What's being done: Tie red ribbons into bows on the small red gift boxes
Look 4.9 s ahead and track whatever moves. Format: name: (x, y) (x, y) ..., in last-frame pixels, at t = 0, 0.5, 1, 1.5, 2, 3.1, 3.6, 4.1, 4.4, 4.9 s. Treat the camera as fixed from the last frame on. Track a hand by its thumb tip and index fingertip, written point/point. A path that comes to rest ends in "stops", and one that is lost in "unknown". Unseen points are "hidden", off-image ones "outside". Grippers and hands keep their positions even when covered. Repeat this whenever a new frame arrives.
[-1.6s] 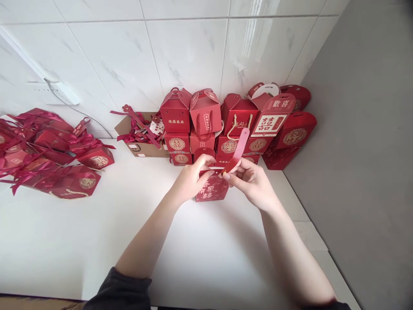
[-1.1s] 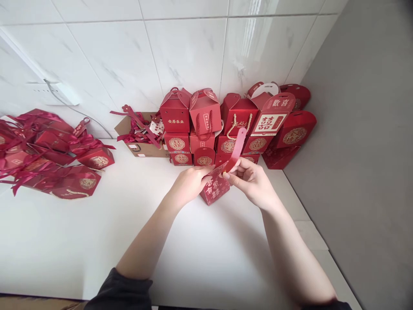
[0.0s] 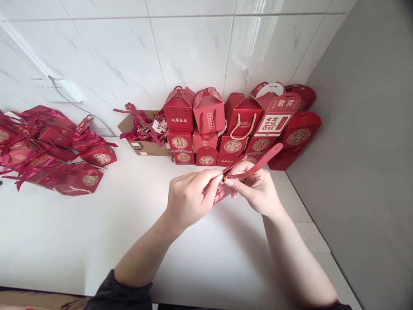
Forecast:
red floral gift box: (225, 184) (227, 186) (222, 202) (238, 216) (231, 256) (224, 241) (221, 218) (221, 209) (220, 215) (221, 229)
red ribbon strap: (257, 166) (255, 165) (242, 161) (271, 246) (241, 214) (230, 191) (227, 196) (233, 186) (232, 181) (231, 190)
left hand: (215, 178)/(220, 178) (217, 180)/(222, 181) (222, 188)/(221, 186) (228, 216)/(232, 214) (226, 241)/(220, 233) (224, 215)/(217, 203) (223, 198)/(217, 192) (228, 196)/(223, 191) (226, 191)/(226, 188) (227, 205)/(221, 200)
right hand: (227, 181)/(230, 180) (229, 182)/(231, 179) (229, 187)/(234, 188) (298, 230)/(261, 194) (245, 207)/(242, 197) (237, 200)/(239, 200) (237, 204)/(229, 197) (234, 192)/(233, 193) (235, 187)/(232, 189) (232, 200)/(232, 202)

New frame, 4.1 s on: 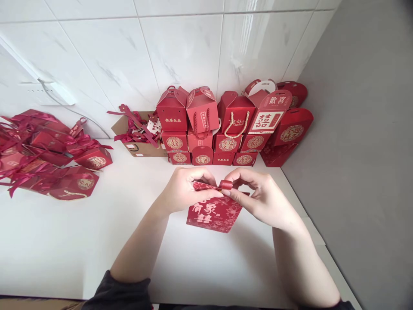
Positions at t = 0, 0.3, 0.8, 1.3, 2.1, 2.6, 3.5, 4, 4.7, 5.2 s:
red floral gift box: (214, 208) (213, 215) (214, 228) (219, 173) (215, 200) stops
red ribbon strap: (226, 185) (224, 180) (224, 189) (218, 174) (216, 170) (221, 166) stops
left hand: (221, 195)/(216, 190) (219, 190)/(219, 187) (220, 204)/(214, 199) (226, 184)/(227, 165) (217, 182)/(217, 167) (218, 179)/(218, 183) (215, 178)/(213, 184) (214, 181)/(209, 189) stops
right hand: (227, 191)/(226, 191) (227, 186)/(225, 188) (224, 199)/(225, 201) (231, 170)/(228, 173) (221, 178)/(221, 177) (222, 174)/(226, 174) (223, 174)/(227, 174) (220, 184)/(228, 178) (227, 178)/(227, 175) (223, 178)/(226, 174)

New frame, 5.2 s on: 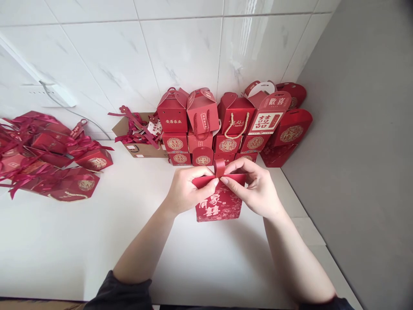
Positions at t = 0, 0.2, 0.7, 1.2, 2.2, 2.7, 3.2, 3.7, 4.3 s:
red floral gift box: (219, 200) (219, 201) (220, 208) (221, 214) (214, 201) (217, 207) (214, 198) (214, 203) (213, 205)
red ribbon strap: (220, 168) (221, 168) (217, 174) (215, 175) (216, 171) (218, 174) (215, 180) (214, 185) (213, 185)
left hand: (215, 181)/(209, 188) (216, 182)/(210, 188) (218, 184)/(222, 182) (211, 182)/(199, 191) (208, 183)/(209, 187) (211, 185)/(211, 189) (213, 191)/(214, 188) (215, 193)/(205, 199) (213, 196)/(197, 195)
right hand: (224, 179)/(227, 175) (224, 178)/(227, 174) (223, 185)/(228, 183) (220, 185)/(226, 183) (221, 179)/(221, 184) (223, 183)/(221, 186) (224, 187)/(220, 186) (224, 191)/(219, 192) (215, 189)/(217, 192)

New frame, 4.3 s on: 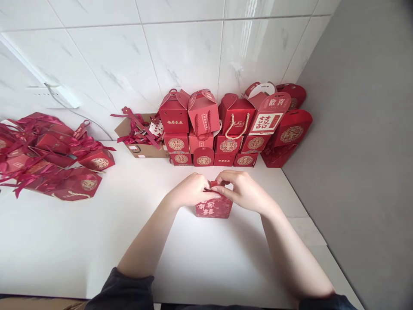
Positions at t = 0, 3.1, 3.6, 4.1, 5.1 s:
red floral gift box: (214, 204) (117, 175) (97, 165) (95, 163) (91, 159)
left hand: (214, 195)/(198, 194) (121, 183)/(110, 183) (107, 171)/(95, 172) unknown
right hand: (216, 188)/(218, 192) (209, 198)/(210, 207) (210, 196)/(212, 204) (211, 196)/(213, 204) (281, 138)/(315, 124)

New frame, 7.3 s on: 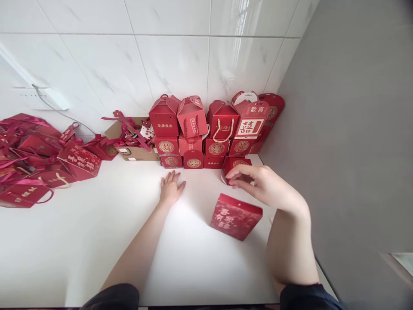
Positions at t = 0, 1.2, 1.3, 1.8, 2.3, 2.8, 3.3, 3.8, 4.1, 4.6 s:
red floral gift box: (236, 217) (202, 188) (203, 188) (205, 192) (203, 188) (197, 188) (195, 188) (190, 180) (191, 183) (187, 187)
red arched box with gold emblem: (237, 171) (258, 169) (256, 164) stops
left hand: (184, 181)/(181, 174) (201, 203)/(206, 188) (202, 204)/(207, 189) (205, 202)/(210, 188) (203, 206)/(208, 203) (197, 199)/(208, 203) (188, 183)/(189, 182) (181, 179)/(185, 175) (179, 178)/(181, 173) (169, 179)/(182, 180)
right hand: (239, 181)/(231, 182) (266, 174)/(264, 177) (262, 172)/(259, 175) (207, 187)/(197, 173) (222, 182)/(203, 165) (214, 180)/(198, 173) (206, 168)/(202, 162) (202, 179)/(199, 174) (202, 185)/(202, 177) (187, 209)/(184, 204)

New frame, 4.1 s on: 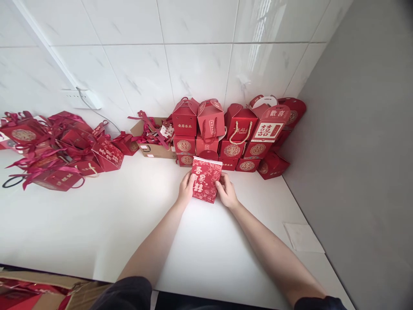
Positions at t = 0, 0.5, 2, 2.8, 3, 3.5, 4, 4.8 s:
red ribbon strap: hidden hidden hidden (151, 144) (151, 137) (152, 137) (144, 138) (155, 143)
left hand: (194, 174)/(196, 170) (185, 174)/(196, 177) (144, 142)/(153, 139) (145, 144)/(144, 139) (146, 135)/(146, 130) (150, 145)/(152, 136) (134, 132)/(139, 134) (148, 130)/(152, 132)
right hand: (216, 183)/(216, 175) (201, 204)/(198, 199) unknown

